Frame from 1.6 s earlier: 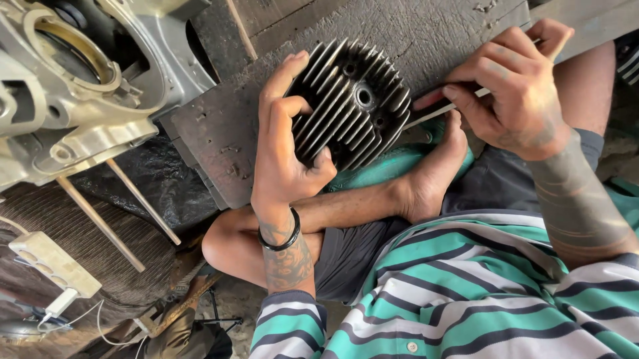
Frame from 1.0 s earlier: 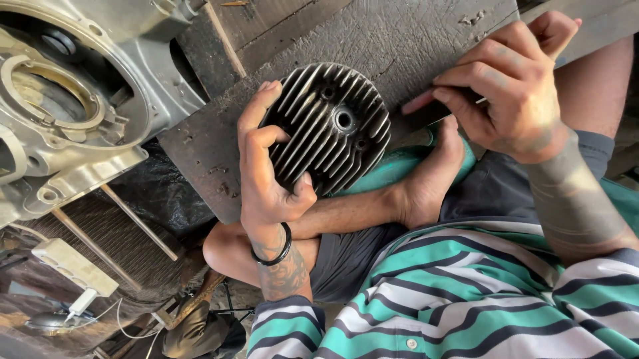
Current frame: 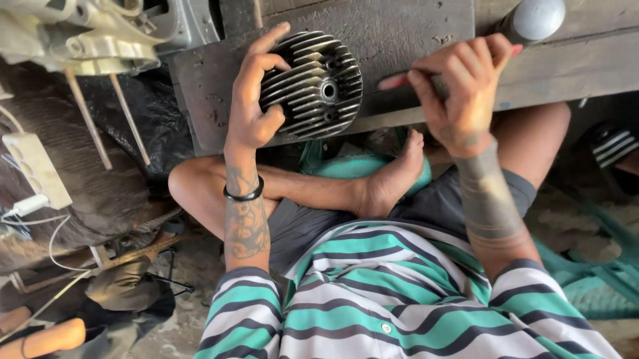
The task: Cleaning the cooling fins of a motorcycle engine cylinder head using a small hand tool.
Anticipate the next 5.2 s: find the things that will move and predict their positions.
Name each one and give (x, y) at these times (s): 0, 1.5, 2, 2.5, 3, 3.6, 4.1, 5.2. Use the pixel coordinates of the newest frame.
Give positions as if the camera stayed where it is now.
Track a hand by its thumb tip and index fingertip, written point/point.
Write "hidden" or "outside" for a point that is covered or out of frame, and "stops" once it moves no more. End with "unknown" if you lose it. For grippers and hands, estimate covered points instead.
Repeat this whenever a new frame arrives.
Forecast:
black finned cylinder head: (312, 85) (307, 100) stops
red toothbrush: (449, 68) (434, 58) (405, 64) (391, 59) (419, 59) (411, 73) (413, 73) (399, 81)
left hand: (284, 101)/(292, 62) (283, 112)/(269, 67) stops
right hand: (416, 63)/(420, 71) (406, 49)/(405, 51) (379, 60)/(381, 62) (358, 62)/(360, 65) (395, 52)/(397, 54) (376, 83)/(395, 64) (377, 75)/(399, 65) (377, 87)/(382, 82)

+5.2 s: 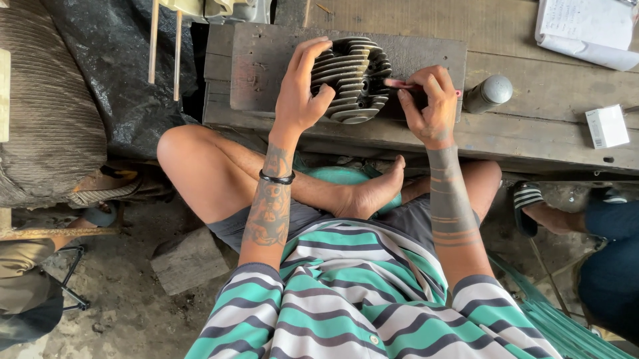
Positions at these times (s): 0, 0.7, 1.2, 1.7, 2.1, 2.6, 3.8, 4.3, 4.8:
red toothbrush: (421, 88) (420, 86) (420, 78) (413, 77) (411, 54) (402, 53) (415, 60) (413, 65) (413, 59)
right hand: (404, 89)/(409, 86) (408, 84)/(394, 85) (407, 79)/(392, 80) (391, 91)/(380, 88) (385, 77)/(382, 79) (382, 80)/(380, 83) (381, 74)/(388, 74) (376, 78)/(381, 80) (377, 76)/(379, 78)

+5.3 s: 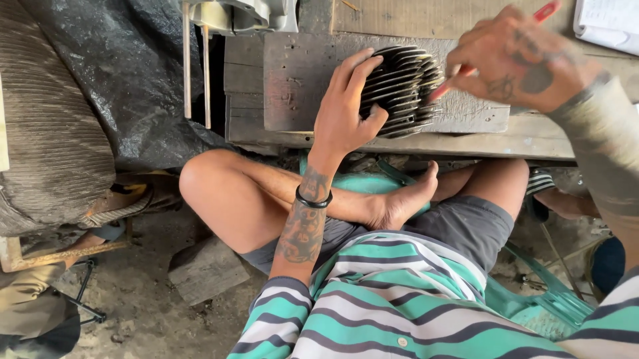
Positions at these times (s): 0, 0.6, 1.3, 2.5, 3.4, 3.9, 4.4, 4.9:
black finned cylinder head: (399, 92) (402, 90) (403, 95) (409, 111) stops
red toothbrush: (491, 54) (507, 69) (485, 77) (475, 95) (486, 94) (476, 96) (471, 93) (470, 91)
left hand: (377, 103)/(380, 60) (376, 104)/(382, 60) (373, 105)/(387, 59) (393, 102)/(395, 67) (399, 129)/(392, 69) stops
right hand: (440, 82)/(457, 79) (460, 92)/(469, 88) (476, 73)/(479, 70) (464, 92)/(465, 93) (475, 92)/(474, 98) (465, 87)/(470, 95) (459, 89)/(462, 94) (460, 83)/(463, 94)

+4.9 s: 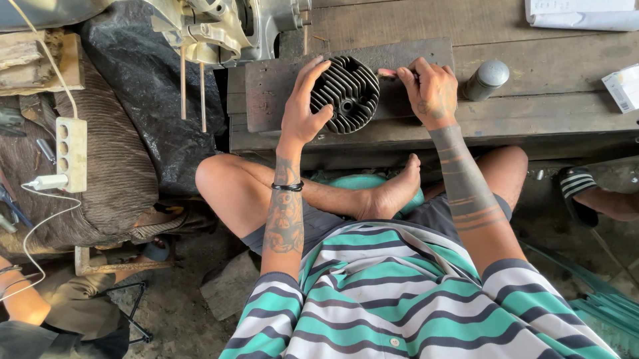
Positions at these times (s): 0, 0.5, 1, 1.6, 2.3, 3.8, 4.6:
red toothbrush: (414, 75) (415, 80) (416, 75) (415, 82) (417, 83) (401, 98) (412, 60)
right hand: (400, 69)/(412, 80) (400, 74)/(410, 81) (400, 72)/(413, 80) (400, 76)/(414, 83) (400, 77)/(414, 85) (383, 107)/(402, 94) (389, 68)/(408, 65)

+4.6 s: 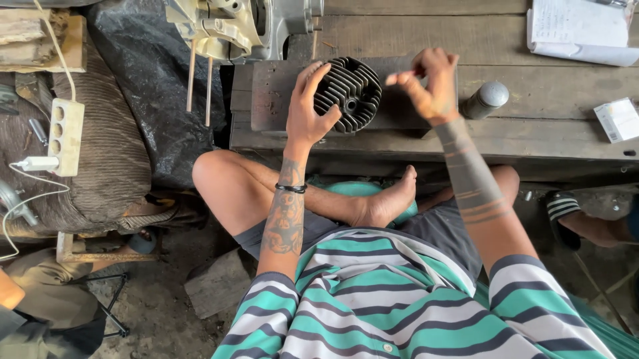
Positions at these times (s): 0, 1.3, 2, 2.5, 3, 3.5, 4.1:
red toothbrush: (419, 74) (416, 77) (413, 84) (413, 85) (414, 80) (416, 80) (413, 86)
right hand: (397, 80)/(414, 79) (397, 71)/(412, 87) stops

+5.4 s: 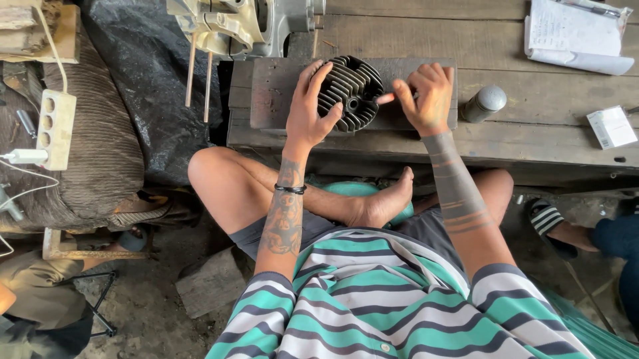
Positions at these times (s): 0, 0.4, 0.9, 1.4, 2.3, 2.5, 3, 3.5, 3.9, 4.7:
right hand: (394, 81)/(410, 94) (397, 75)/(414, 93) (398, 76)/(414, 94) (400, 74)/(416, 93) (399, 72)/(414, 93) (396, 79)/(412, 95) (394, 81)/(414, 97) (402, 74)/(415, 93) stops

